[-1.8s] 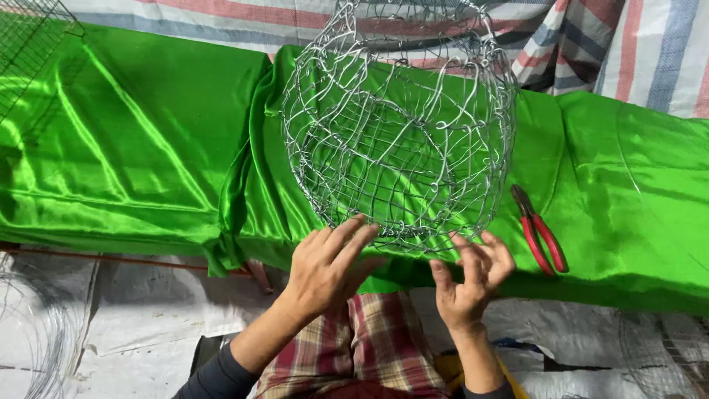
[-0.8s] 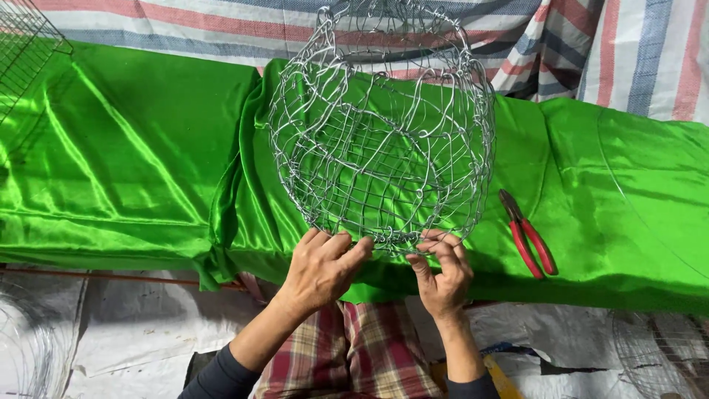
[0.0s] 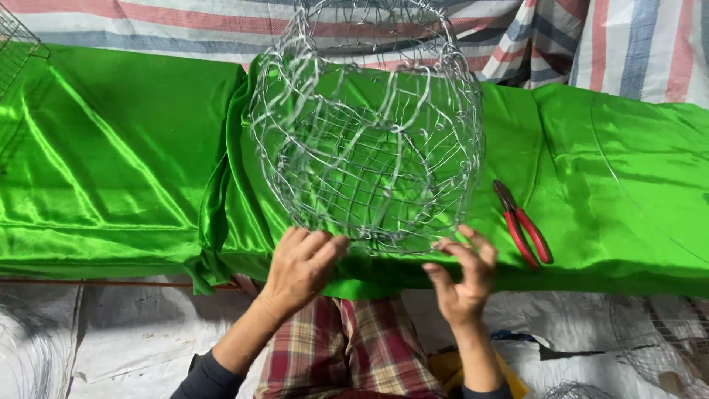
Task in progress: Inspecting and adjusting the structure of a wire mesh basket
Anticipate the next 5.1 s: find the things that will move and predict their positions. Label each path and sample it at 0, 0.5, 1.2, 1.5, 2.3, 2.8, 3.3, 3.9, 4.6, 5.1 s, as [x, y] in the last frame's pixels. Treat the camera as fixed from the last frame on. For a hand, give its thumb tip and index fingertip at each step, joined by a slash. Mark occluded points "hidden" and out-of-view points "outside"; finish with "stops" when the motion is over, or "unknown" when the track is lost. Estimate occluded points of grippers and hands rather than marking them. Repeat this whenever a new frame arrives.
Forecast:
left hand: [340, 245]/[345, 238] [404, 261]/[407, 246] [406, 256]/[398, 253] [404, 255]/[393, 255] [397, 258]/[386, 251] [405, 262]/[389, 249] [314, 201]/[269, 161] [337, 182]/[288, 142] [318, 165]/[281, 129] [278, 140]/[232, 100]
right hand: [428, 260]/[444, 242] [420, 259]/[436, 222] [418, 251]/[435, 245] [415, 249]/[434, 245] [441, 258]/[428, 253] [449, 269]/[454, 251] [445, 240]/[446, 214] [438, 247]/[452, 225] [438, 230]/[446, 219] [410, 246]/[421, 224]

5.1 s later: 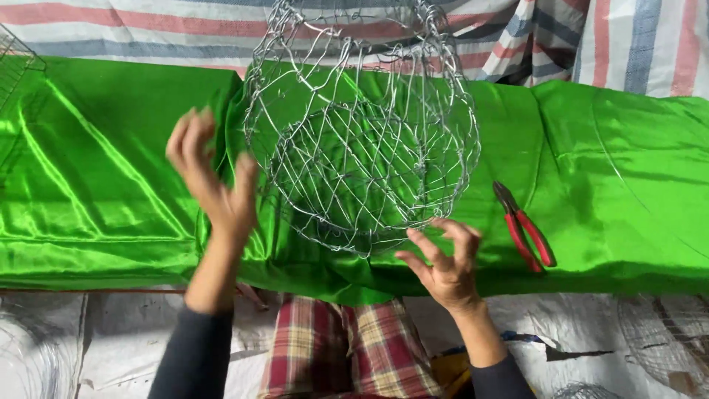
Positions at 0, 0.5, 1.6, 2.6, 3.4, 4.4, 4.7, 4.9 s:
silver wire mesh basket: [361, 124] [364, 124] [362, 126] [359, 124] [355, 124] [378, 121] [380, 127] [378, 128]
left hand: [255, 150]/[206, 111] [363, 252]/[363, 242] [377, 253]/[374, 238] [377, 255]/[370, 247] [217, 167]/[242, 141] [250, 170]/[251, 161] [392, 261]/[383, 238] [394, 252]/[388, 235]
right hand: [399, 252]/[408, 231] [384, 253]/[404, 234] [386, 243]/[393, 236] [416, 234]/[418, 218] [498, 149]/[462, 124] [455, 227]/[488, 202] [412, 253]/[426, 243] [403, 252]/[418, 236]

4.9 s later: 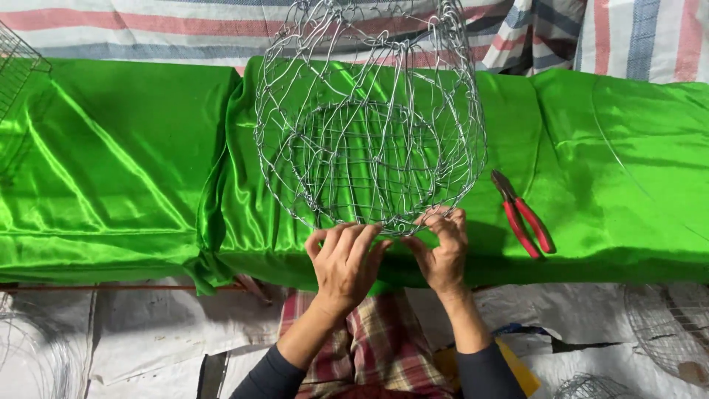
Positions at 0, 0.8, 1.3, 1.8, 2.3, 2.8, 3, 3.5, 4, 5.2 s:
silver wire mesh basket: [371, 115] [370, 112] [372, 113] [378, 113] [365, 114] [362, 110] [362, 110] [364, 108] [336, 108] [351, 116]
green satin cloth: [357, 177] [357, 177] [357, 177] [357, 177] [357, 177] [357, 177] [357, 177] [357, 177] [357, 179] [335, 180]
left hand: [389, 238]/[382, 221] [408, 252]/[394, 245] [410, 238]/[407, 223] [418, 245]/[411, 222] [322, 238]/[316, 214] [319, 226]/[325, 215] [316, 222]/[325, 209] [314, 236]/[318, 213] [238, 205]/[215, 177] [176, 190]/[171, 175]
right hand: [398, 238]/[413, 224] [439, 228]/[462, 202] [419, 231]/[446, 211] [421, 223]/[453, 216] [374, 252]/[398, 227] [339, 229]/[370, 232] [343, 226]/[372, 238] [365, 255]/[377, 228] [338, 157]/[422, 95] [355, 147]/[398, 136]

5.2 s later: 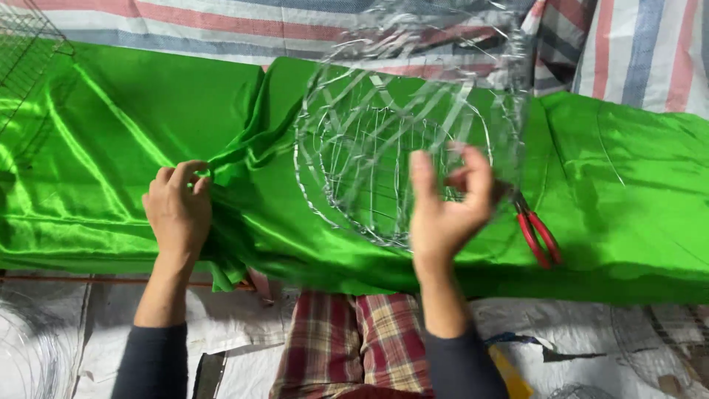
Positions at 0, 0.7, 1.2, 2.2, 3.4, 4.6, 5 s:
silver wire mesh basket: [412, 122] [408, 115] [399, 129] [399, 132] [422, 117] [416, 129] [406, 126]
left hand: [207, 182]/[204, 166] [288, 128]/[286, 104] [265, 85]/[288, 76] [410, 253]/[405, 251] [278, 82]/[287, 63] [353, 250]/[339, 229] [270, 98]/[292, 102]
right hand: [414, 151]/[454, 143] [536, 150]/[502, 135] [464, 232]/[486, 200] [411, 256]/[427, 252] [509, 204]/[508, 170] [444, 257]/[476, 234] [507, 187]/[507, 169]

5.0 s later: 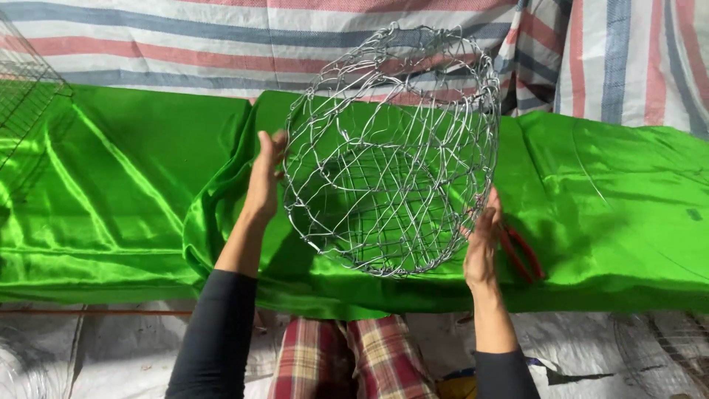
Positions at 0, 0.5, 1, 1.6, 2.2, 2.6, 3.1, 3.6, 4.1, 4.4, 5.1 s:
silver wire mesh basket: [392, 151] [386, 163] [401, 186] [394, 189] [401, 193] [399, 172] [396, 164] [390, 156] [397, 163] [386, 150] [388, 158]
left hand: [263, 130]/[286, 130] [270, 109]/[291, 123] [339, 112]/[344, 118] [343, 107]/[351, 118] [350, 100]/[356, 116] [287, 116]/[301, 125] [279, 133]/[292, 136] [283, 136]/[299, 137] [293, 141]/[304, 139] [257, 188]/[249, 180] [360, 281]/[340, 253]
right hand: [493, 205]/[495, 186] [517, 185]/[506, 175] [447, 119]/[429, 129] [447, 124]/[426, 134] [448, 128]/[429, 139] [496, 177]/[480, 169] [508, 202]/[505, 186] [498, 198]/[490, 183] [500, 204]/[495, 188] [486, 250]/[496, 230] [426, 277]/[432, 262]

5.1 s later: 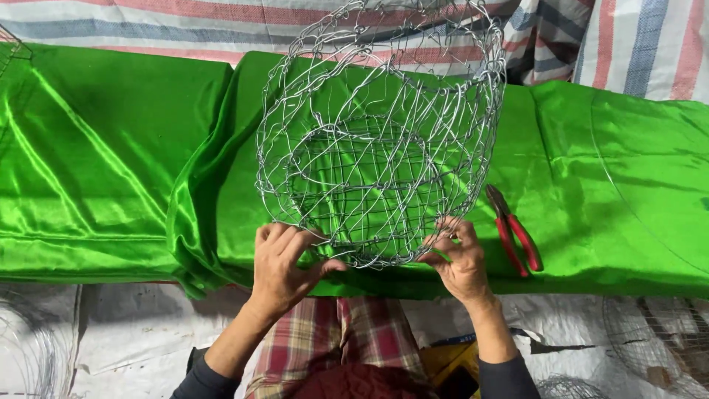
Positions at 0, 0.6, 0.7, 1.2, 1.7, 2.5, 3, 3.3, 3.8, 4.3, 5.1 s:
silver wire mesh basket: [379, 133] [382, 131] [385, 130] [374, 137] [374, 135] [396, 140] [406, 162] [413, 175] [407, 127] [395, 131] [423, 122]
left hand: [346, 262]/[325, 234] [338, 262]/[302, 238] [337, 256]/[290, 234] [260, 184]/[246, 161] [226, 135]/[240, 111] [268, 112]/[274, 101] [228, 99]/[228, 101] [195, 85]/[193, 87] [214, 230]/[177, 223] [128, 261]/[117, 265] [166, 273]/[141, 269]
right hand: [415, 257]/[422, 242] [426, 260]/[428, 247] [424, 259]/[426, 239] [505, 177]/[481, 148] [455, 226]/[484, 193] [473, 226]/[483, 194] [492, 137]/[486, 120] [473, 152]/[484, 134] [478, 215]/[498, 177] [459, 192]/[472, 183] [494, 197]/[508, 189]

